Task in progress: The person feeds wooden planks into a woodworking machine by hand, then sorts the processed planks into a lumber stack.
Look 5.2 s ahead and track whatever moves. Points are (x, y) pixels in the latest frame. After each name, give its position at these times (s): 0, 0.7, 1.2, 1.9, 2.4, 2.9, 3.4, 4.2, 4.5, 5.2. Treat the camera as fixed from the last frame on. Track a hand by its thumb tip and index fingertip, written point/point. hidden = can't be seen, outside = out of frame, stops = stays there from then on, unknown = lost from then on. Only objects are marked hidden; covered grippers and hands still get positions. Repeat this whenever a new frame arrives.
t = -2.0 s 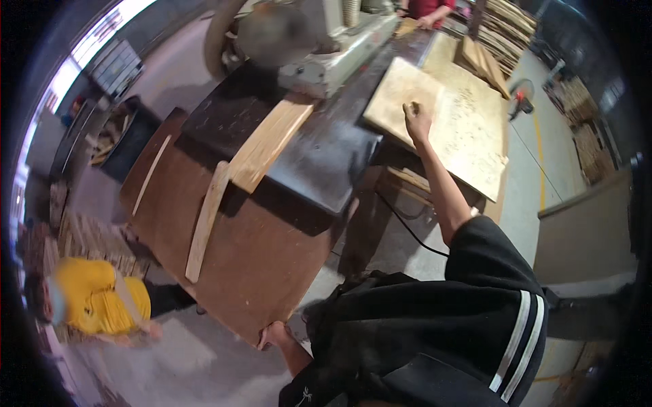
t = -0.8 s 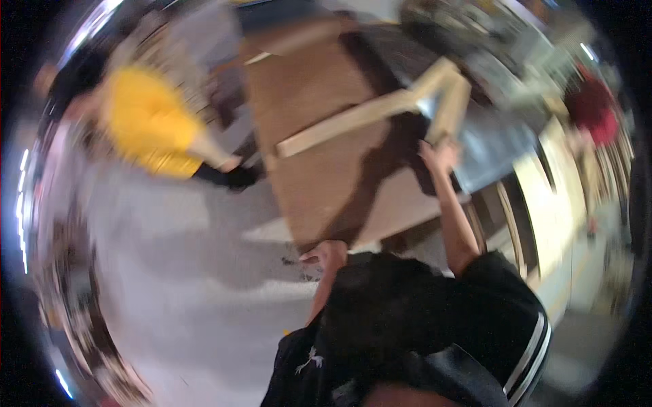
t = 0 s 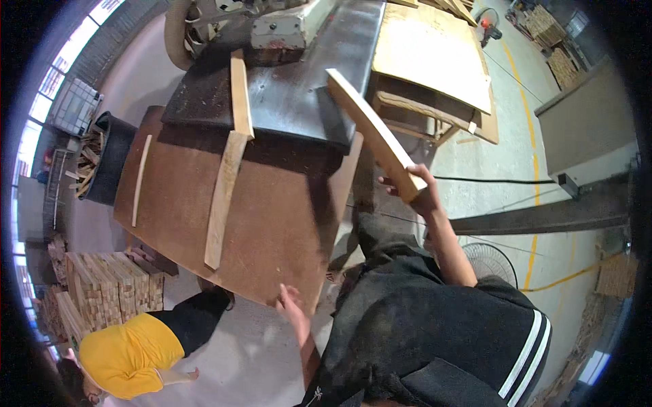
narrow wooden plank: (374, 132) (407, 29) (410, 18) stops
wooden slat: (224, 198) (247, 216) (232, 303) (196, 285) (192, 212) (192, 208) (194, 199) (175, 184) stops
wooden slat: (240, 94) (240, 94) (240, 94) (250, 93) (239, 198) (211, 203) (197, 197) (184, 186) stops
thin wood strip: hidden hidden hidden hidden hidden hidden hidden (254, 63) (254, 63) (214, 113)
wooden board with dark knot: hidden hidden hidden hidden hidden (304, 63) (304, 63) (307, 94) (317, 128) (391, 79)
left hand: (282, 282)/(286, 284) (255, 229)/(235, 229) (212, 298)/(227, 277) (182, 280)/(203, 273) (193, 196)/(199, 198) (192, 191)/(203, 194) (208, 204)/(191, 195) (184, 197)/(171, 188) (257, 108)/(251, 92) (215, 155)/(215, 138)
right hand: (411, 167)/(391, 154) (372, 36)/(381, 32) (275, 200)/(272, 181) (259, 138)/(255, 123) (257, 253)/(242, 245) (210, 261)/(224, 239) (204, 249)/(206, 236) (267, 126)/(300, 105) (280, 173)/(311, 156) (357, 95)/(388, 92)

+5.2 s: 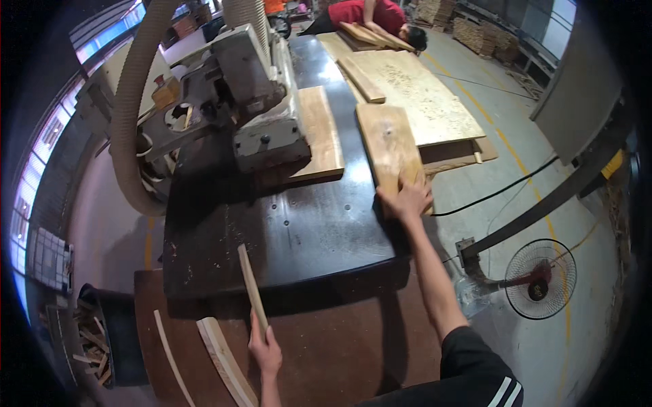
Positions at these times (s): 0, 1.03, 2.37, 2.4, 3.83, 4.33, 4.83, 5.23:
wide wooden board: (318, 132) (318, 132) (318, 132) (318, 132) (318, 132) (318, 132) (338, 234) (332, 251)
thin wood strip: (171, 359) (171, 359) (163, 388) (160, 385) (185, 371) stops
thin wood strip: (254, 293) (171, 366) (122, 377) (120, 379) hidden hidden hidden hidden
wooden board with dark knot: (393, 155) (394, 142) (393, 144) (394, 143) (401, 144) (398, 170) (396, 165) (393, 172)
left hand: (269, 329)/(255, 311) (194, 380)/(178, 374) (163, 388)/(165, 387) (157, 386)/(163, 384) (127, 380)/(120, 368) (275, 308)/(265, 296) (326, 233)/(290, 215) (287, 244)/(269, 240)
right hand: (380, 191)/(404, 172) (401, 186)/(416, 164) (402, 187)/(420, 165) (401, 187)/(419, 165) (401, 197)/(419, 177) (393, 209)/(426, 188) (388, 211)/(419, 187) (387, 216)/(416, 195)

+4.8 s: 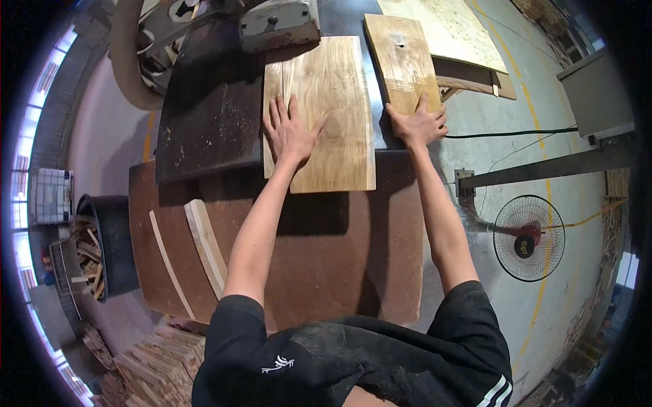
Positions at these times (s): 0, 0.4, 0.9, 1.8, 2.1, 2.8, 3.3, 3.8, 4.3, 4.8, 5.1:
wide wooden board: (331, 112) (323, 131) stops
wooden board with dark knot: (404, 67) (400, 75) (397, 80) (393, 78) (393, 77) (394, 85) (403, 111) (405, 122) (395, 90) (399, 82) (400, 83)
wooden slat: (273, 114) (270, 110) (266, 139) (260, 208) (257, 212) (254, 216) (266, 210) (272, 214) (275, 203) (268, 217) (284, 249)
left hand: (320, 116)/(285, 95) (278, 122)/(261, 120) (274, 191)/(249, 176) (267, 245)/(273, 230) (252, 246)/(274, 229) (246, 250)/(269, 233) (260, 245)/(275, 236) (271, 250)/(274, 245) (271, 248)/(277, 246) (290, 271)/(271, 271) (286, 311)/(272, 309)
right hand: (388, 107)/(425, 91) (387, 110)/(421, 99) (395, 115)/(422, 107) (398, 112)/(424, 104) (399, 112)/(425, 103) (398, 113)/(424, 104) (395, 111)/(422, 101) (399, 117)/(428, 105) (392, 120)/(415, 110) stops

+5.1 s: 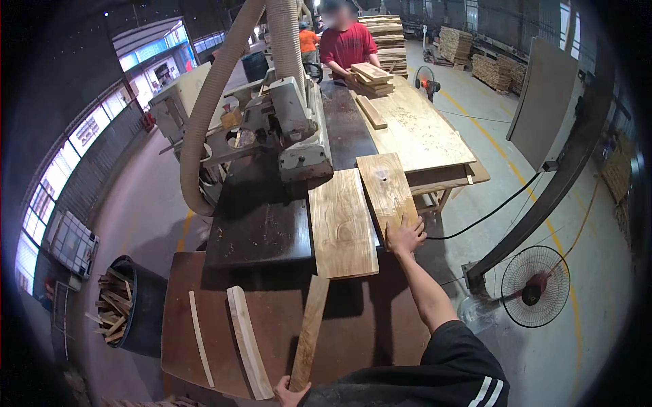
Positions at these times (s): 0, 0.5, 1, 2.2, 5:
wooden slat: (310, 331) (351, 348) (390, 317) (409, 321) (410, 318)
left hand: (308, 382)/(294, 381) (327, 385)/(318, 374) (377, 358)/(365, 344) (382, 380)/(384, 357) (315, 262)/(289, 244)
right hand: (389, 223)/(408, 215) (386, 233)/(405, 216) (405, 293)/(417, 279) (397, 364)/(420, 348) (411, 199)/(432, 180)

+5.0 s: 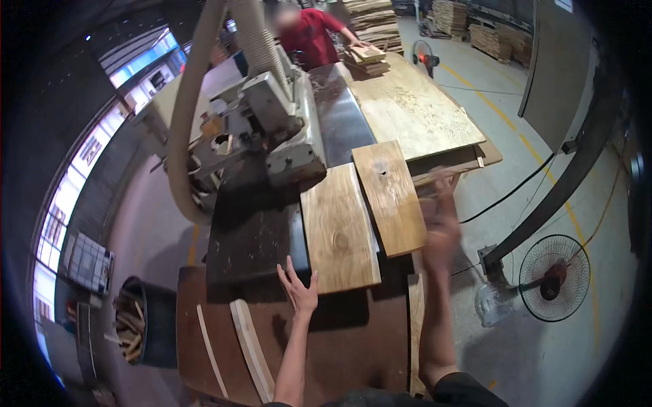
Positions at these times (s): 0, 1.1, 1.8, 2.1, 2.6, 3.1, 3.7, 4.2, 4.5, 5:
wide wooden board: (339, 228) (360, 227) (364, 126) (332, 84) (332, 84) (332, 84) (332, 84) hidden hidden hidden
narrow wooden plank: (365, 107) (365, 107) (365, 107) (365, 107) (365, 107) (365, 107) (365, 107) (365, 107) (299, 207) (305, 226)
thin wood strip: hidden hidden hidden hidden hidden hidden hidden (302, 207) (310, 203) (318, 220)
left hand: (316, 274)/(286, 257) (362, 269)/(345, 253) (384, 260)/(378, 253) (390, 314)/(395, 318) (266, 330)/(279, 328) (371, 383)/(353, 360) (364, 375)/(354, 364) (313, 229)/(296, 221) (319, 216)/(292, 202) (329, 254)/(300, 235)
right hand: (416, 207)/(441, 181) (363, 293)/(370, 263) (374, 136)/(373, 128) (336, 234)/(327, 230) (383, 361)/(378, 348) (391, 368)/(394, 354) (369, 367)/(370, 348) (378, 354)/(388, 337) (378, 356)/(389, 338) (379, 343)/(390, 329)

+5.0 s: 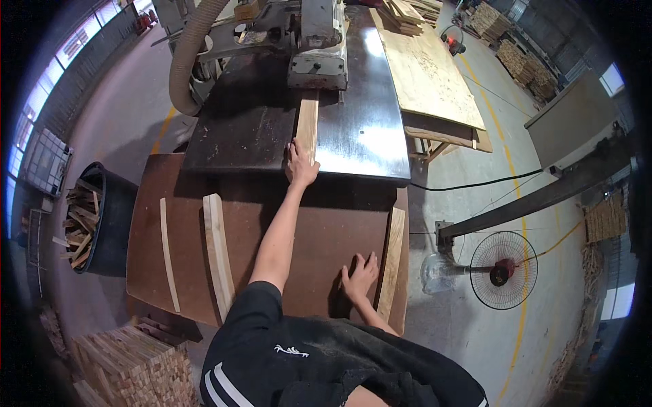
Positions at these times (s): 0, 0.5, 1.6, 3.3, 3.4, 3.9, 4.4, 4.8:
narrow wooden plank: (307, 127) (290, 209) (220, 283) (226, 258) stops
wooden board with dark knot: (376, 14) (376, 14) (376, 14) (376, 14) (376, 14) (330, 137) (331, 182) (377, 213)
thin wood strip: (316, 127) (303, 206) (266, 243) (78, 201) (75, 222) stops
wooden slat: hidden hidden hidden (301, 147) (301, 147) (301, 147) (293, 172) (291, 221)
left hand: (316, 163)/(293, 138) (307, 267)/(274, 242) (225, 305)/(243, 296) (251, 293)/(219, 290) (251, 294)/(220, 291) (242, 286)/(209, 285) (289, 186)/(288, 192) (262, 244)/(296, 244)
right hand: (345, 266)/(359, 253) (303, 249)/(301, 247) (292, 289)/(297, 289) (73, 240)/(75, 245) (81, 259)/(84, 249) (314, 170)/(332, 161) (339, 214)/(333, 219) (386, 251)/(385, 246)

